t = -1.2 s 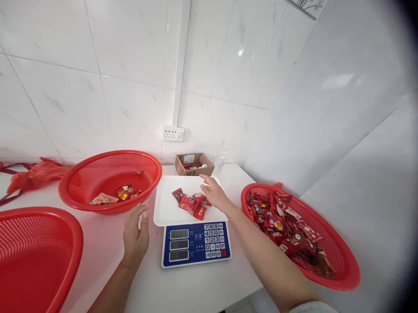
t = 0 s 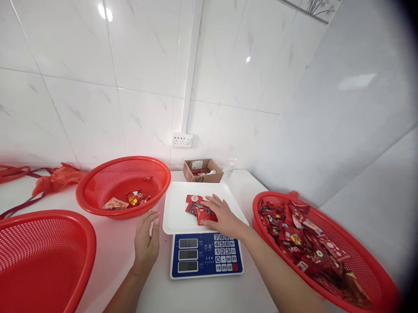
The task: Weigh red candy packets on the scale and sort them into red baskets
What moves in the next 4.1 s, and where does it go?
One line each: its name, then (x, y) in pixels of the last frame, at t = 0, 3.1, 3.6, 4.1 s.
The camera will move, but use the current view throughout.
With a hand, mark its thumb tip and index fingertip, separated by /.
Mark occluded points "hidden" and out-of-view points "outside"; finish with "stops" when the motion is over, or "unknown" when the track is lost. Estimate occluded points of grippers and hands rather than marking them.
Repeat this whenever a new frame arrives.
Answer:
red plastic mesh basket: (41, 263) (91, 176) (126, 170) (130, 184)
left hand: (157, 222)/(159, 214) (21, 157)/(2, 143) (100, 189)/(78, 173) (126, 206)/(102, 195)

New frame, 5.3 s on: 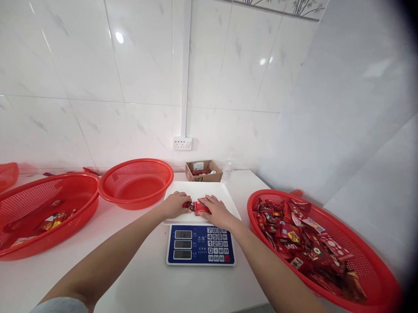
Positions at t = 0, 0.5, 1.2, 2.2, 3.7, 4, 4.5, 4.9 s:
bunch of red candy packets: (200, 207) (207, 206) (212, 205) (210, 206) (207, 201) (207, 201) (204, 205) (203, 204)
dark red candy packet: (189, 205) (181, 187) (121, 200) stops
left hand: (191, 211)/(193, 203) (179, 189)/(181, 188) (209, 208)/(208, 197) (211, 215)/(208, 204) (210, 206)/(208, 197) (208, 203)/(205, 191) (211, 201)/(208, 199) (208, 198)/(207, 202)
right hand: (200, 213)/(199, 199) (207, 211)/(204, 197) (222, 209)/(212, 198) (218, 209)/(209, 202) (210, 202)/(207, 194) (210, 203)/(206, 194) (207, 199)/(204, 197) (206, 199)/(205, 198)

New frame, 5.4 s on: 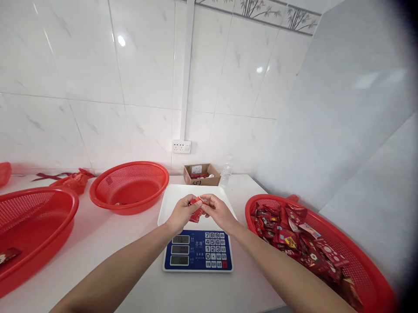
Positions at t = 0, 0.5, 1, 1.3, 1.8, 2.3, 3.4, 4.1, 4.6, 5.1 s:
bunch of red candy packets: (197, 210) (191, 203) (144, 178) (178, 199) (195, 207) (197, 207) (142, 194) stops
small red candy packet: hidden (199, 204) (199, 203) hidden hidden hidden (200, 200) (266, 221) hidden hidden
left hand: (204, 200)/(200, 205) (194, 195)/(192, 199) (151, 177)/(150, 176) (186, 192)/(181, 193) (195, 195)/(193, 197) (197, 194)/(198, 198) (187, 200)/(187, 190) (156, 179)/(152, 169) (200, 218)/(201, 207) (175, 224)/(174, 215)
right hand: (200, 203)/(199, 198) (200, 204)/(199, 203) (206, 203)/(203, 201) (196, 202)/(194, 201) (206, 194)/(204, 201) (197, 203)/(196, 210) (204, 202)/(199, 201) (263, 226)/(256, 215) unknown

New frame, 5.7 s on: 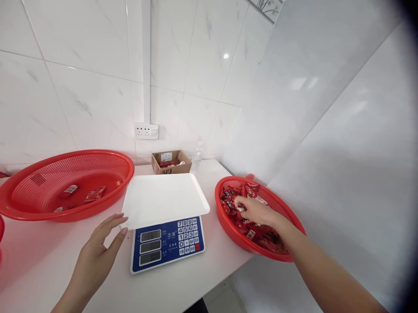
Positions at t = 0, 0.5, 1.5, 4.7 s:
bunch of red and white candy packets: (239, 208) (172, 192) (168, 195) (172, 202)
left hand: (127, 227)/(127, 218) (123, 233)/(124, 222) (171, 218)/(174, 204) (134, 262)/(140, 248)
right hand: (244, 213)/(238, 210) (176, 199)/(172, 193) (179, 207)/(172, 202) (247, 209)/(243, 210)

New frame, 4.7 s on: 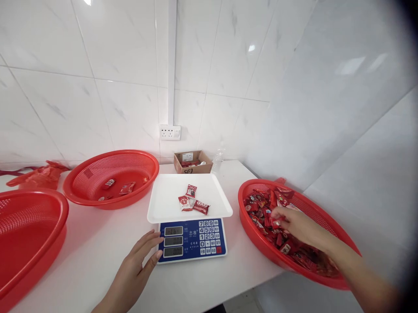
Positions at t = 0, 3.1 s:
small orange-red candy packet: (276, 221) (245, 200)
left hand: (159, 252)/(164, 240) (184, 275)/(183, 284)
right hand: (276, 216)/(271, 217) (244, 202)/(241, 200)

